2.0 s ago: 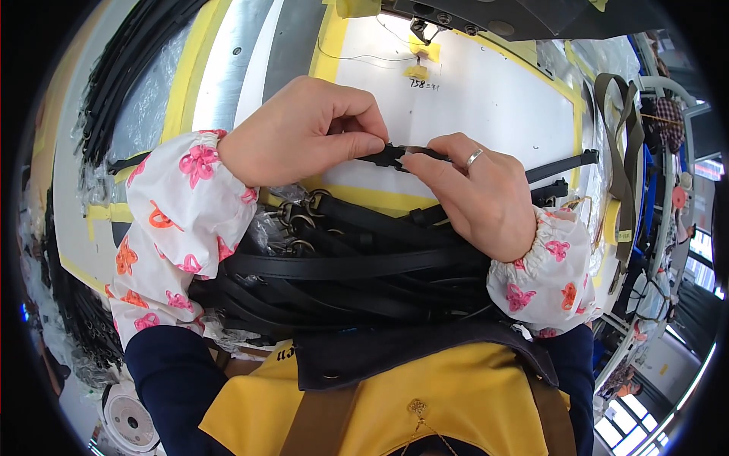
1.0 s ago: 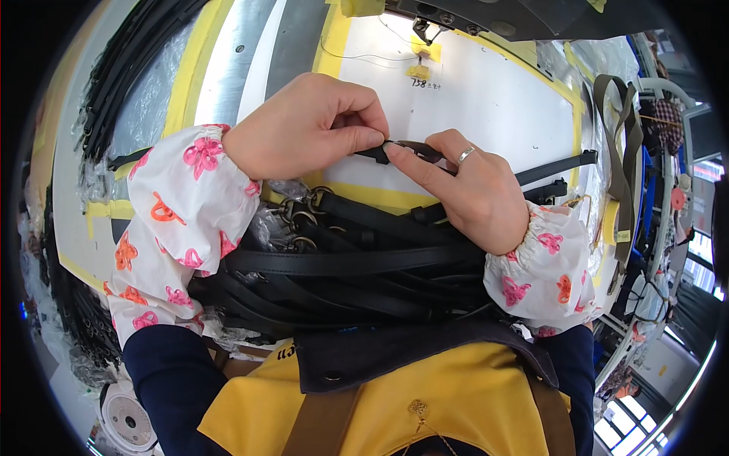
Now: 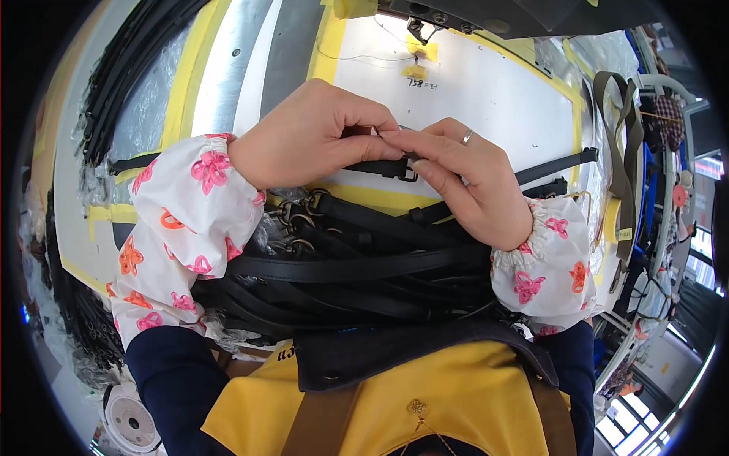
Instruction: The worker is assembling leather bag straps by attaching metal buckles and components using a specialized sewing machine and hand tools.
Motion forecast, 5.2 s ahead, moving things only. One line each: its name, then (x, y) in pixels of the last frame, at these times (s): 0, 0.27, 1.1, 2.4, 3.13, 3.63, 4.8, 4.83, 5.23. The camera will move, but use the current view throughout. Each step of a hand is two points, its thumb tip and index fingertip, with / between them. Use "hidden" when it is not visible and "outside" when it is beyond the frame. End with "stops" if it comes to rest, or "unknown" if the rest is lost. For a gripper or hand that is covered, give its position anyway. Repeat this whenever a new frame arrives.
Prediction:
black leather strap with buckle: (376, 168) (366, 150) (319, 117) (412, 105) (386, 136) (403, 153) (406, 62) stops
metal thread snips: (458, 163) (458, 173) (483, 124) (537, 121) stops
left hand: (385, 151)/(388, 144) (383, 127)/(383, 130) (269, 25)/(275, 16) (385, 111)/(394, 102) (398, 150)/(401, 138) (400, 149)/(395, 152) (379, 58)/(401, 51) (379, 59)/(401, 53) (369, 67)/(399, 58)
right hand: (424, 168)/(397, 136) (426, 166)/(416, 122) (448, 120)/(446, 148) (435, 128)/(450, 93) (414, 164)/(424, 137) (406, 166)/(418, 163) (421, 57)/(435, 80) (421, 58)/(436, 80) (445, 76)/(433, 62)

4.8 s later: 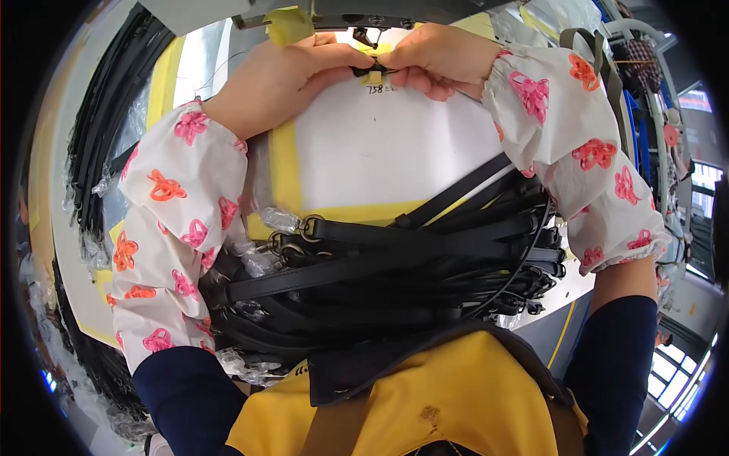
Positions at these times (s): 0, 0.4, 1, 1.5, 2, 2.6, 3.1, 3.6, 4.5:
right hand: (379, 63)/(399, 81) (406, 75)/(390, 64) (405, 84)/(387, 74) (415, 85)/(395, 72) (397, 76)/(396, 69) (403, 104)/(409, 96) (386, 76)/(390, 68) (404, 80)/(413, 72) (391, 72)/(396, 66)

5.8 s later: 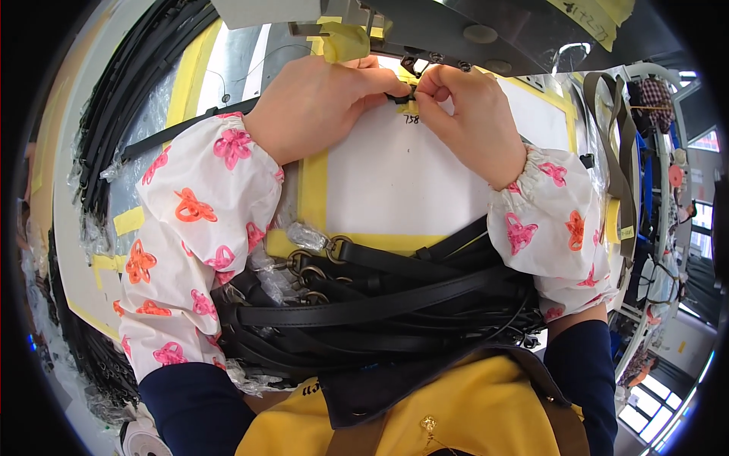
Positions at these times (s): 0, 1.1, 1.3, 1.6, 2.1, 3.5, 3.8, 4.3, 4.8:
black leather strap with buckle: (399, 98) (408, 95) (408, 98) (384, 129) (402, 127) (387, 128) (380, 120) (376, 135) (383, 152)
left hand: (374, 98)/(393, 87) (374, 97)/(408, 78) (367, 101)/(402, 79) (393, 137)/(405, 110) (381, 133)/(398, 109) (392, 138)/(403, 115) (388, 136)/(395, 109) (396, 143)/(394, 130) (399, 167)/(401, 145)
right hand: (423, 100)/(428, 96) (430, 110)/(432, 90) (438, 108)/(435, 88) (429, 122)/(425, 108) (425, 128)/(422, 108) (427, 135)/(412, 114) (452, 108)/(449, 99) (470, 122)/(459, 126) (414, 158)/(423, 155)

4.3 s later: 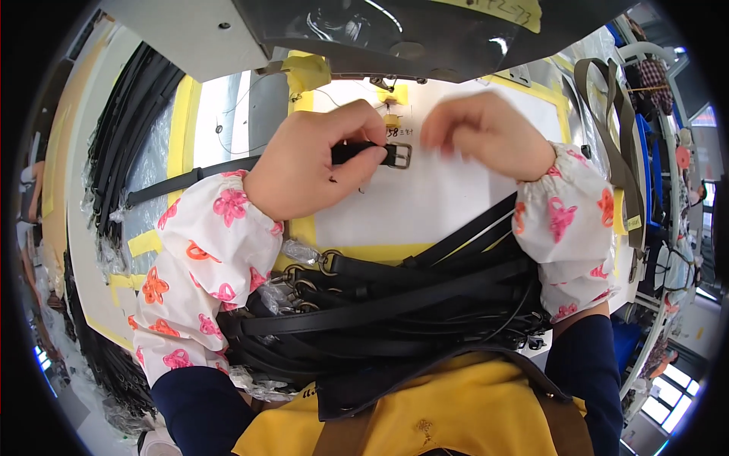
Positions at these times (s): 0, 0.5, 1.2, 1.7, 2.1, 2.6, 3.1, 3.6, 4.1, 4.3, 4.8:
black leather strap with buckle: (355, 152) (365, 167) (347, 130) (356, 118) (387, 109) (386, 110) (385, 107) (383, 104) (382, 97) stops
left hand: (375, 157)/(372, 145) (381, 180)/(381, 158) (362, 130)/(363, 117) (379, 120)/(384, 106) (360, 113)/(381, 98) (340, 117)/(378, 103) (338, 117)/(375, 102) (328, 116)/(361, 105) (328, 104)/(365, 91) stops
right hand: (449, 128)/(439, 133) (393, 171)/(406, 166) (435, 119)/(427, 117) (398, 118)/(406, 111) (408, 102)/(415, 101) (422, 123)/(408, 110) (422, 128)/(410, 111) (425, 127)/(408, 111) (425, 122)/(405, 106) (429, 122)/(407, 102) (439, 120)/(403, 95)

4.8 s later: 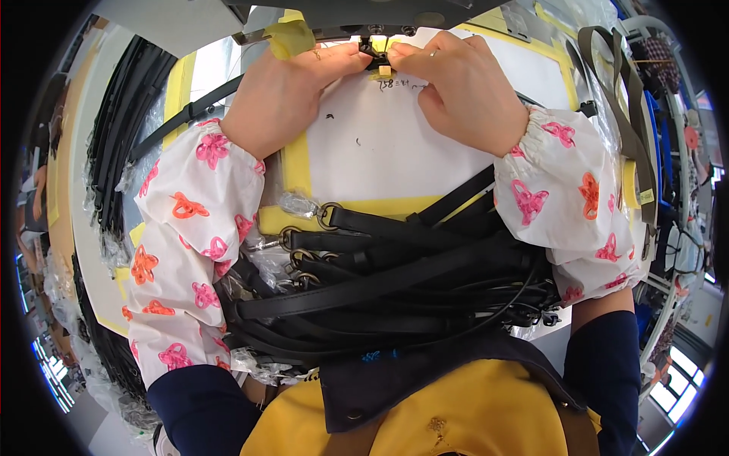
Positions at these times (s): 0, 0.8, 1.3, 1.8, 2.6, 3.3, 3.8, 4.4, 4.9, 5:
black leather strap with buckle: (377, 62) (377, 60) (380, 63) (380, 61) (377, 56) (379, 62) (378, 63) (378, 61) (373, 68) (373, 117)
left hand: (322, 69)/(358, 55) (320, 70)/(360, 56) (327, 75)/(360, 62) (322, 79)/(360, 62) (325, 68)/(363, 54) (335, 73)/(362, 58) (336, 78)/(359, 64) (332, 76)/(355, 61) (345, 88)/(366, 58) (340, 119)/(353, 96)
right hand: (440, 84)/(400, 60) (437, 80)/(396, 60) (442, 88)/(404, 67) (441, 85)/(405, 67) (440, 78)/(402, 59) (440, 84)/(406, 67) (441, 88)/(406, 67) (438, 87)/(407, 69) (408, 83)/(405, 69) (409, 114)/(407, 101)

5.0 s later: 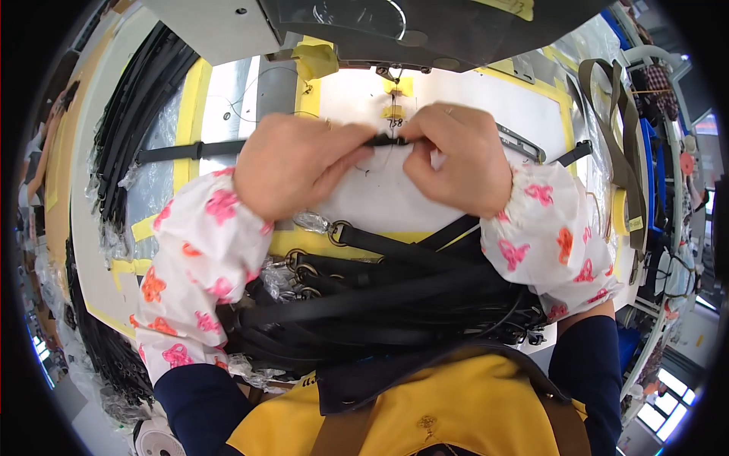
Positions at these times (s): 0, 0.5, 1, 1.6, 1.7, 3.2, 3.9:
black leather strap with buckle: (380, 140) (370, 155) (252, 110) (224, 70) (222, 68) (207, 101) (207, 101)
black leather strap with buckle: (449, 231) (449, 231) (449, 231) (449, 231) (449, 231) (374, 143) (377, 158)
left hand: (350, 141)/(364, 119) (357, 157)/(352, 162) (229, 114)/(242, 93) (209, 77)/(216, 61) (209, 78)/(217, 60) (381, 159)/(378, 143) (400, 178)/(395, 159)
right hand: (415, 141)/(414, 129) (404, 147)/(390, 150) (456, 137)/(458, 113) (534, 169)/(541, 152) (525, 185)/(532, 167) (412, 166)/(410, 127) (406, 175)/(411, 145)

